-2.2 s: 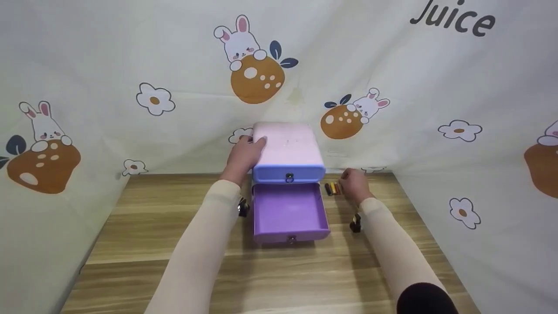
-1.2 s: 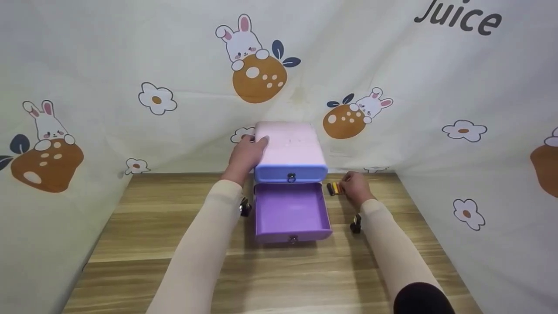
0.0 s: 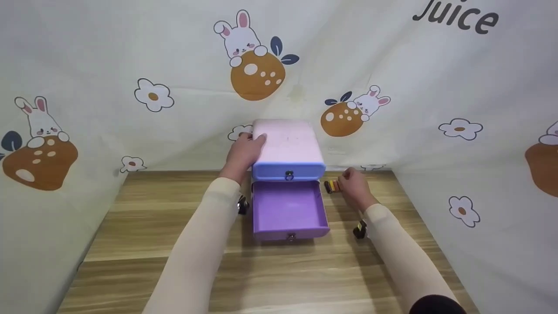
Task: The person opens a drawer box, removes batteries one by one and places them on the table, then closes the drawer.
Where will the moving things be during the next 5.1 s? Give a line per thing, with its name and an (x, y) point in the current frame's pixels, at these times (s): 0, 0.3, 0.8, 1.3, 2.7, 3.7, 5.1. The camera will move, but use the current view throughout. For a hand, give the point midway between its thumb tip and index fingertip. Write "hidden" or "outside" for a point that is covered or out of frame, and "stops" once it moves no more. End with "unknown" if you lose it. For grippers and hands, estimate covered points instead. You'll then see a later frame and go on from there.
right hand: (338, 180) (333, 180) (330, 191) (307, 226) (290, 251) (288, 250) (289, 245)

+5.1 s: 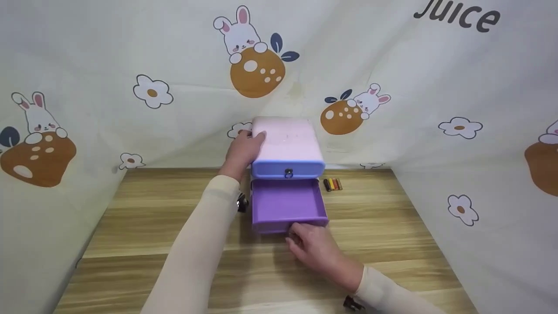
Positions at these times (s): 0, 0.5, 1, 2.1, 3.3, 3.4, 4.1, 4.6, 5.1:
light purple drawer with metal pull: (289, 208) (288, 206) (287, 204) (287, 201) (286, 196) (286, 195) (287, 192) stops
right hand: (288, 242) (285, 239) (284, 235) (283, 225) (282, 212) (283, 211) (281, 208) (279, 206) (279, 203)

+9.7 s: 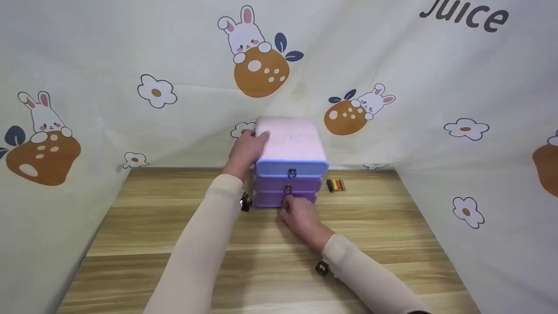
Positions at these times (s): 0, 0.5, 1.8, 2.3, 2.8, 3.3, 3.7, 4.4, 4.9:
deep purple drawer with metal pull: (283, 200) (284, 200) (284, 203) (284, 204) (284, 206) (286, 208) (286, 210) (286, 212) (287, 214)
right hand: (281, 212) (282, 212) (283, 217) (284, 220) (283, 224) (285, 228) (286, 230) (286, 235) (287, 240)

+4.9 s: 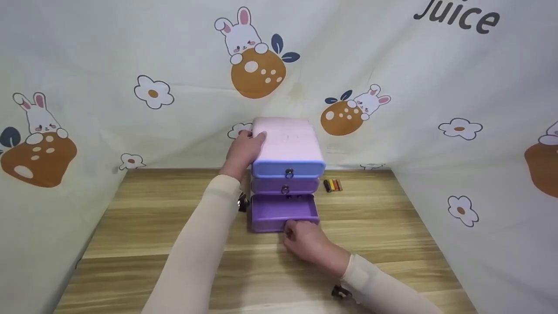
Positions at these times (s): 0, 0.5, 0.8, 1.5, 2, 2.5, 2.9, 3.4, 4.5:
deep purple drawer with metal pull: (284, 214) (284, 216) (284, 217) (284, 219) (285, 221) (285, 223) stops
right hand: (285, 240) (284, 245) (283, 248) (286, 253) (285, 258) (286, 262) (285, 264) (284, 264) (282, 222)

